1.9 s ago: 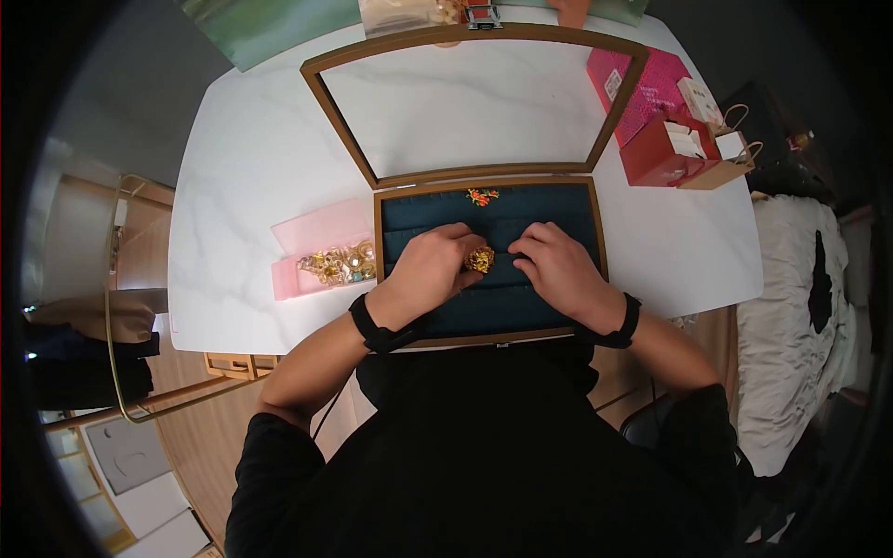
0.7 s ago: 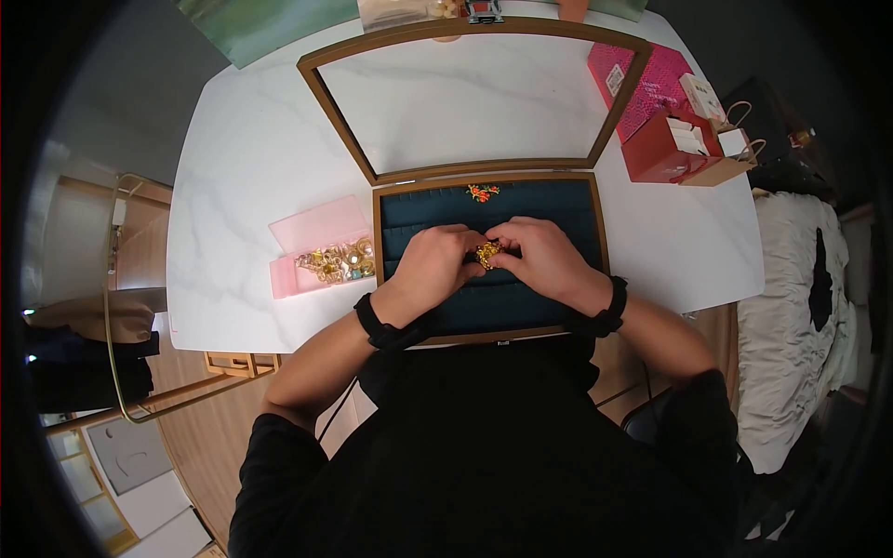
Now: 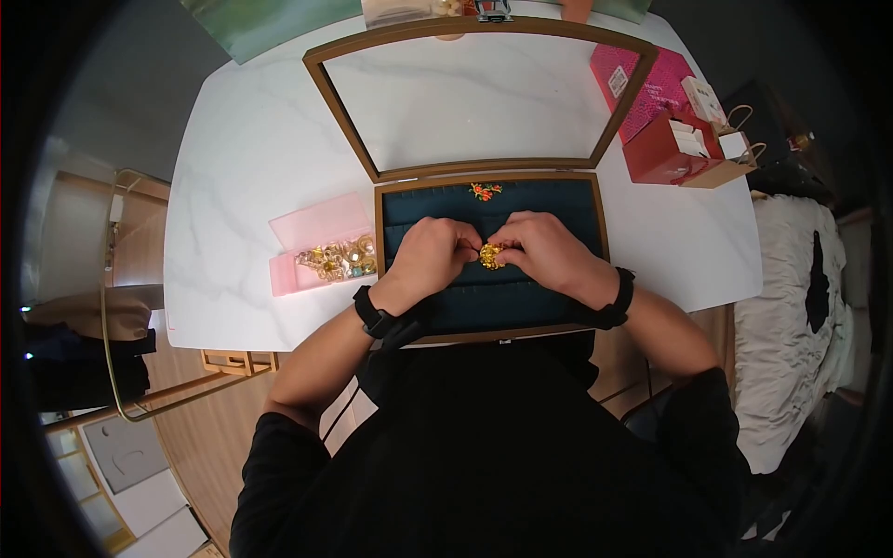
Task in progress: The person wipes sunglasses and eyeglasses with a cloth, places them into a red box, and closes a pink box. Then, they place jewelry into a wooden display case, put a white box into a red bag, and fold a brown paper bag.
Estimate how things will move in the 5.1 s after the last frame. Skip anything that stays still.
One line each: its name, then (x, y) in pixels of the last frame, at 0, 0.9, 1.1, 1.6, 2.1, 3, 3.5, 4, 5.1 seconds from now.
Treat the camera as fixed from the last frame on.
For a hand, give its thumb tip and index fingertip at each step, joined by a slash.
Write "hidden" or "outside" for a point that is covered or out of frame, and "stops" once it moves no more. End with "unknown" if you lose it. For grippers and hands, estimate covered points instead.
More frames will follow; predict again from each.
left hand: (471, 255)/(475, 245) (490, 269)/(496, 235) (487, 271)/(493, 237) (493, 275)/(490, 245) (491, 274)/(496, 249) (493, 279)/(497, 253) (477, 266)/(491, 240) (473, 259)/(484, 241) (473, 257)/(480, 240)
right hand: (499, 259)/(494, 249) (503, 263)/(494, 246) (503, 265)/(495, 251) (509, 263)/(500, 244) (515, 253)/(515, 250) (515, 251)/(514, 248) (498, 261)/(502, 250) (497, 261)/(494, 246) (498, 263)/(492, 249)

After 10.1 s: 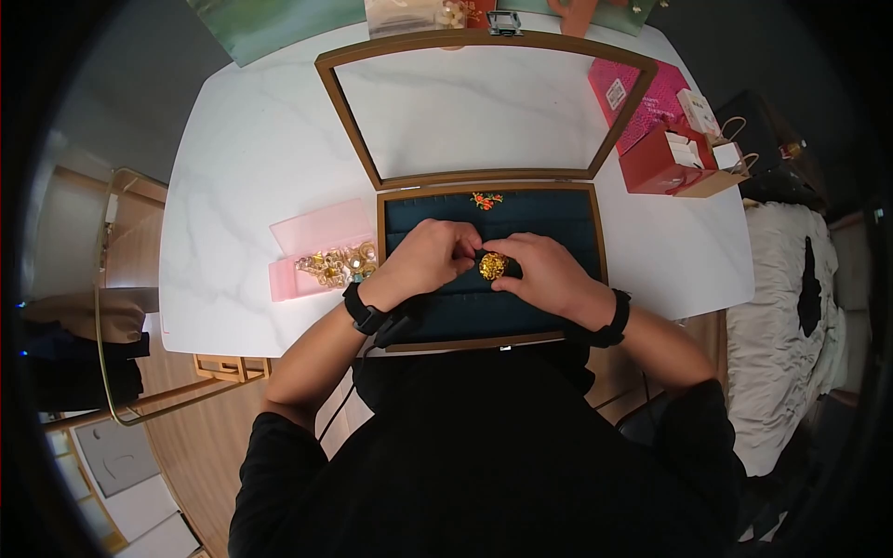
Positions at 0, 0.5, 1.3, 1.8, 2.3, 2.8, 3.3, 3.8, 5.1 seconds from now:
gold flower brooch: (493, 265) (491, 262) (520, 251) (526, 274) (513, 284) (509, 285) (498, 280) (492, 275) (489, 263)
left hand: (467, 265)/(475, 247) (472, 265)/(482, 247) (475, 263)/(482, 259) (476, 260)/(497, 250) (481, 266)/(503, 256) (482, 276)/(505, 262) (477, 263)/(503, 246) (471, 254)/(502, 240) (480, 245)/(503, 239)
right hand: (498, 283)/(489, 254) (498, 277)/(495, 253) (522, 261)/(523, 247) (530, 282)/(532, 267) (523, 292)/(518, 280) (521, 301)/(513, 287) (506, 290)/(497, 275) (500, 285)/(497, 271) (500, 264)/(499, 254)

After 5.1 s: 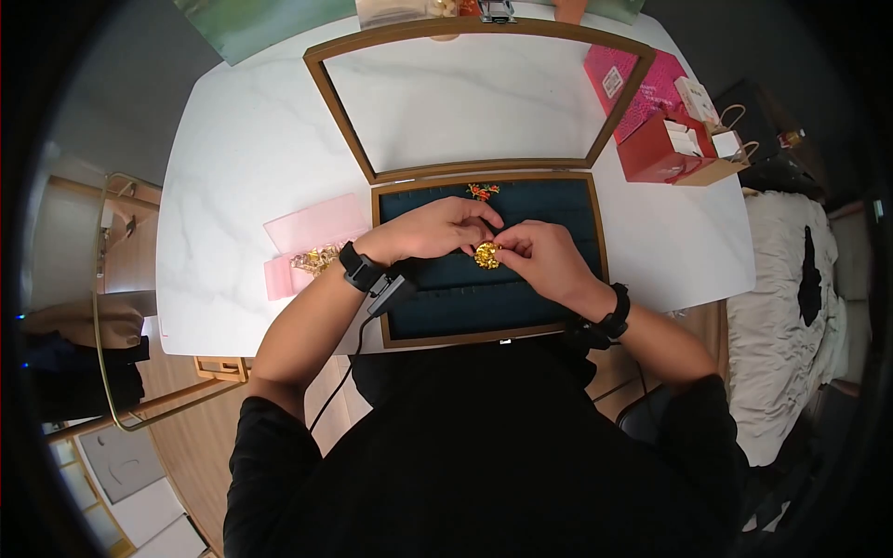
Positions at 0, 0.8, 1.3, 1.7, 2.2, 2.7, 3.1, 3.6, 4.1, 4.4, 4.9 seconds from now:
left hand: (477, 237)/(500, 230) (478, 262)/(489, 249) (475, 266)/(485, 251) (477, 271)/(487, 246) (485, 276)/(489, 252) (484, 281)/(488, 256) (483, 282)/(487, 248) (467, 266)/(472, 248) (465, 251)/(469, 249) stops
right hand: (498, 256)/(497, 246) (500, 258)/(503, 251) (499, 263)/(501, 252) (510, 266)/(506, 246) (506, 259)/(505, 249) (506, 262)/(507, 254) (500, 272)/(497, 242) (494, 275)/(487, 247) stops

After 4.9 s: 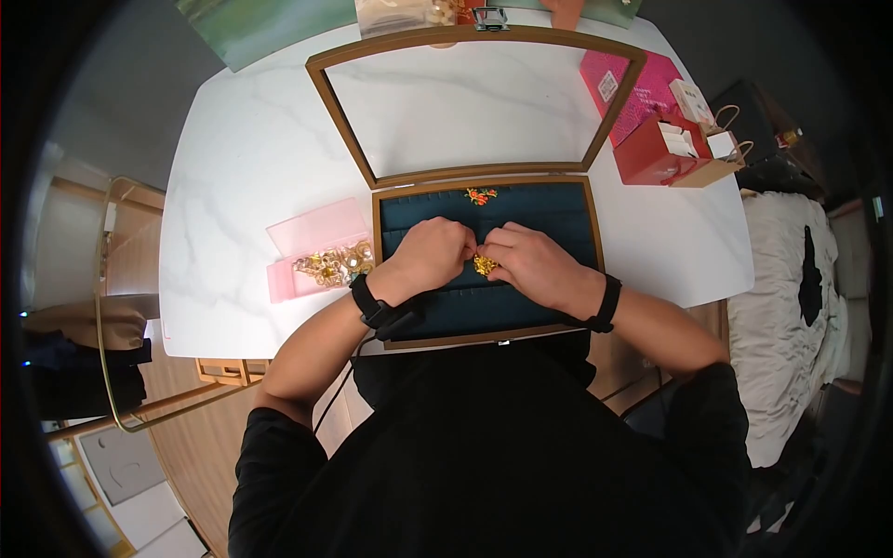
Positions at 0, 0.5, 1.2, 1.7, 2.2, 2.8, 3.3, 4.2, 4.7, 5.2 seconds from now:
gold flower brooch: (486, 264) (485, 263) (487, 262) (486, 266) (494, 263) (500, 254) (514, 248) (498, 239) (498, 245) (491, 263)
left hand: (464, 253)/(467, 252) (464, 253)/(468, 250) (463, 257)/(466, 247) (464, 259)/(469, 250) (465, 259)/(470, 251) (472, 261)/(476, 254) stops
right hand: (493, 280)/(490, 262) (489, 283)/(492, 262) (492, 282)/(485, 254) (493, 282)/(482, 258) (499, 283)/(492, 253) (502, 271)/(496, 239) (518, 258)/(503, 233) (500, 251)/(490, 230) (505, 262)/(490, 233) (498, 278)/(485, 249)

